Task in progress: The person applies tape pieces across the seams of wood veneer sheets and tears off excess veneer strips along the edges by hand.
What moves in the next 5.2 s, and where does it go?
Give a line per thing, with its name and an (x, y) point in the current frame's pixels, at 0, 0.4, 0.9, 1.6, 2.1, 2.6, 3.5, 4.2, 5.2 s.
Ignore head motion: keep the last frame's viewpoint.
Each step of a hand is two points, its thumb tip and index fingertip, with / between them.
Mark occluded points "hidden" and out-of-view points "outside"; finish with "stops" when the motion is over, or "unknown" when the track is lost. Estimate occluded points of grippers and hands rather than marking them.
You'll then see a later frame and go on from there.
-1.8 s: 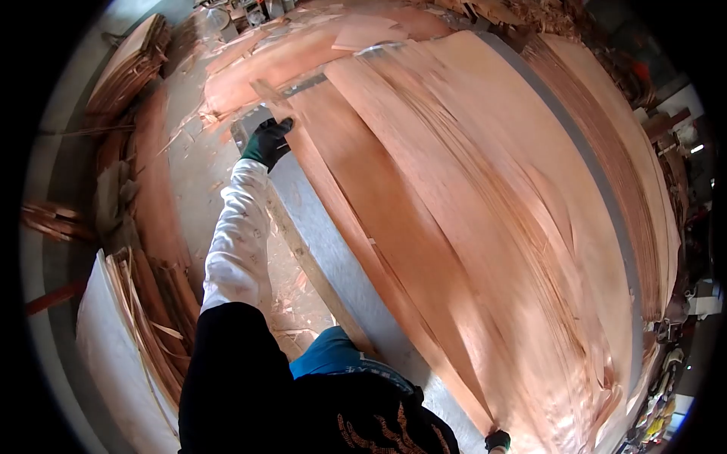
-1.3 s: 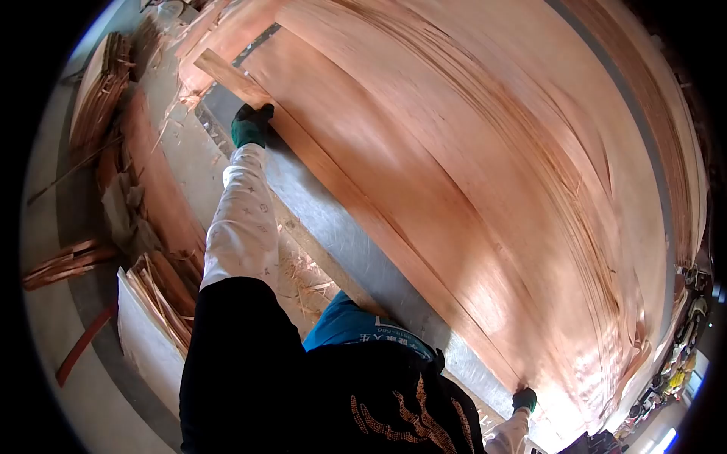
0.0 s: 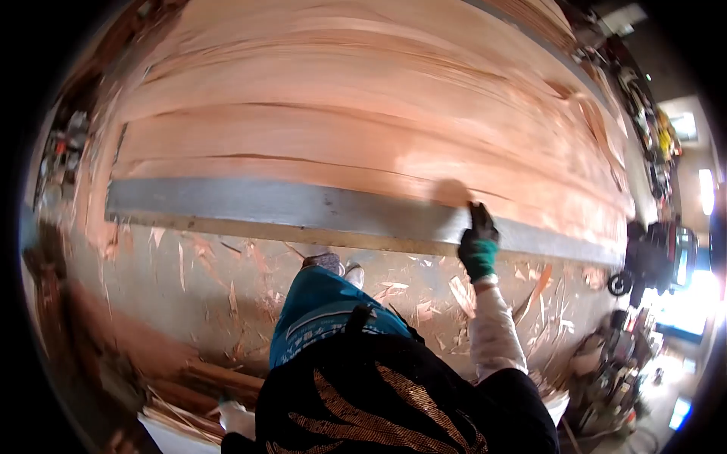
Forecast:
white paper tape strip: (145, 77) (145, 77) (145, 77) (145, 77) (145, 77) (150, 63) (106, 132) (121, 89) (138, 79)
left hand: (222, 364)/(219, 365) (193, 358)/(193, 357) (194, 363)/(196, 366) (122, 296)/(126, 297) (99, 174)/(98, 174) (145, 72)/(142, 67) (77, 175)/(80, 168) (112, 99)/(114, 96) (121, 101)/(123, 96)
right hand: (471, 231)/(473, 204) (438, 219)/(450, 196) (397, 239)/(402, 211) (161, 183)/(159, 178) (96, 210)/(94, 205) (100, 180)/(102, 175) (126, 93)/(128, 92) (114, 90)/(118, 85) (139, 67)/(141, 66)

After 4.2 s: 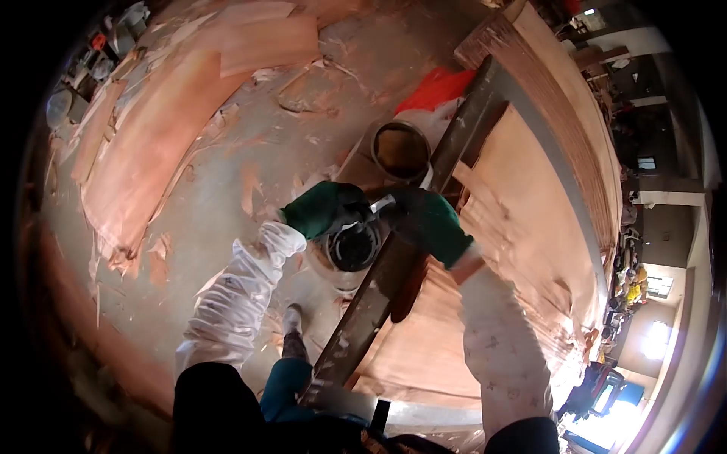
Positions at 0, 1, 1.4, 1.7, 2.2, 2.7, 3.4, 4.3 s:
white paper tape strip: (382, 204) (366, 149) (391, 142) (388, 146) hidden hidden outside outside
left hand: (360, 221)/(365, 213) (297, 147)/(300, 133) (379, 156)/(381, 139) (381, 156)/(384, 155) (394, 160)/(396, 131) (394, 166)/(398, 136) outside/(480, 441) outside
right hand: (385, 216)/(388, 197) (396, 143)/(399, 144) (399, 136)/(396, 140) (396, 148)/(402, 139) (399, 133)/(404, 134) (622, 260)/(622, 263) outside (431, 420)/(434, 413)

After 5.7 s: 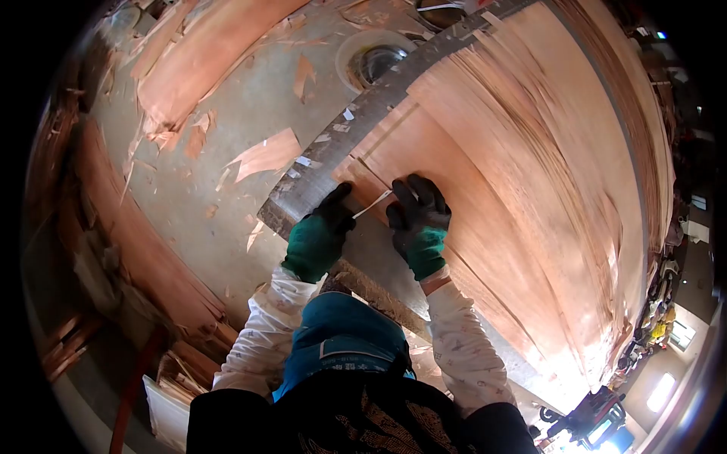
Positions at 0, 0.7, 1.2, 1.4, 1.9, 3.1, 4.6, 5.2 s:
long narrow wood veneer strip: (500, 314) (489, 316) (489, 317) (487, 312) (495, 317) (507, 330) stops
white paper tape strip: (371, 205) (382, 199) (376, 195) (368, 190) (370, 176) hidden (463, 297) (500, 379)
left hand: (347, 224)/(348, 216) (350, 219)/(358, 209) (347, 217)/(356, 202) (342, 218)/(348, 199) (356, 198)/(359, 177) (276, 230)/(278, 227) (453, 308)/(445, 307) (494, 391)/(493, 385)
right hand: (394, 207)/(400, 185) (399, 208)/(400, 191) (400, 204)/(401, 189) (400, 203)/(401, 189) (395, 202)/(397, 182) (409, 245)/(409, 225) (481, 308)/(491, 297) (551, 375)/(559, 370)

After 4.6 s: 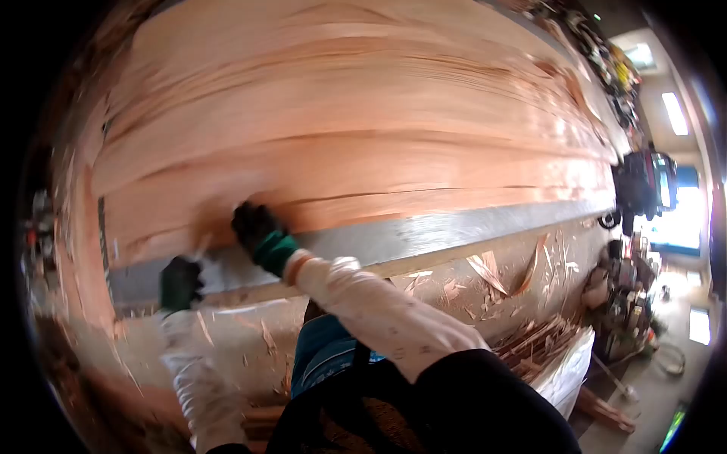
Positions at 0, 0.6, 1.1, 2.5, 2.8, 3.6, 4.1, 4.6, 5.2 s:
white paper tape strip: (201, 250) (370, 272) (418, 201) (415, 266) (475, 255) (546, 201) (533, 202) (582, 206) (589, 211)
left hand: (194, 266)/(197, 270) (380, 292)/(375, 286) (421, 224)/(409, 203) (410, 219)/(403, 226) (480, 266)/(473, 266) (546, 198)/(536, 188) (538, 207)/(529, 212) (584, 214)/(582, 210) (586, 201)/(586, 190)
right hand: (240, 237)/(235, 219) (491, 195)/(490, 180) (492, 196)/(491, 183) (479, 209)/(471, 199) (561, 187)/(563, 177) (552, 200)/(550, 188) (578, 200)/(576, 194) (592, 193)/(595, 185) (588, 201)/(588, 190)

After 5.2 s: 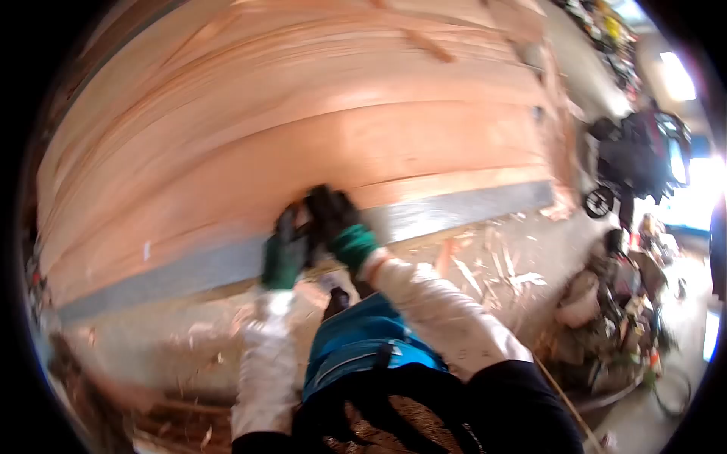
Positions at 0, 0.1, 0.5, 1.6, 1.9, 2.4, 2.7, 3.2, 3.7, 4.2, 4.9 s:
white paper tape strip: (312, 255) (285, 229) (297, 249) (492, 211) (476, 195) (492, 202) (457, 231) (530, 217) (556, 192) (542, 170) (518, 178)
left hand: (301, 232)/(290, 205) (253, 223)/(267, 231) (296, 268)/(294, 263) (488, 193)/(481, 173) (468, 193)/(463, 197) (494, 214)/(487, 221) (457, 233)/(450, 238) (537, 238)/(526, 230) (566, 205)/(553, 183) (548, 170)/(541, 174) (515, 182)/(510, 177)
right hand: (311, 230)/(311, 200) (315, 221)/(310, 199) (452, 186)/(447, 171) (491, 189)/(486, 173) (493, 185)/(490, 174) (498, 187)/(492, 174) (507, 186)/(496, 176) (533, 205)/(524, 205) (554, 195)/(554, 194) (562, 163)/(560, 154) (538, 181)/(534, 169)

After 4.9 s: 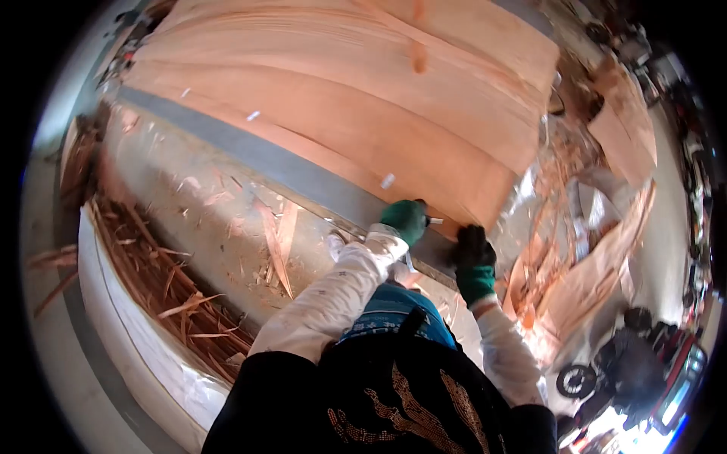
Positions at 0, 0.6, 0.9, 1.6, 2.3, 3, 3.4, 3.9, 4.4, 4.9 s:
white paper tape strip: (429, 221) (191, 245) (164, 182) hidden hidden hidden hidden hidden (183, 137) hidden
wide wood veneer sheet: (278, 59) (278, 59) (278, 59) (219, 54) (176, 48) (193, 53) (200, 51) (195, 58) (209, 52) (209, 52)
left hand: (420, 221)/(419, 214) (164, 220)/(168, 217) (158, 148)/(164, 148) (177, 128)/(176, 144) (177, 128)/(164, 139) (183, 130)/(175, 138) (184, 131)/(180, 132) (185, 132)/(180, 135) (171, 129)/(172, 141) outside
right hand: (459, 248)/(463, 232) (375, 140)/(379, 105) (286, 64)/(292, 40) (279, 63)/(293, 41) (241, 93)/(239, 89) (265, 63)/(282, 35) (269, 62)/(286, 31) (231, 119)/(234, 96) (235, 123)/(239, 101) (235, 110)/(240, 96)

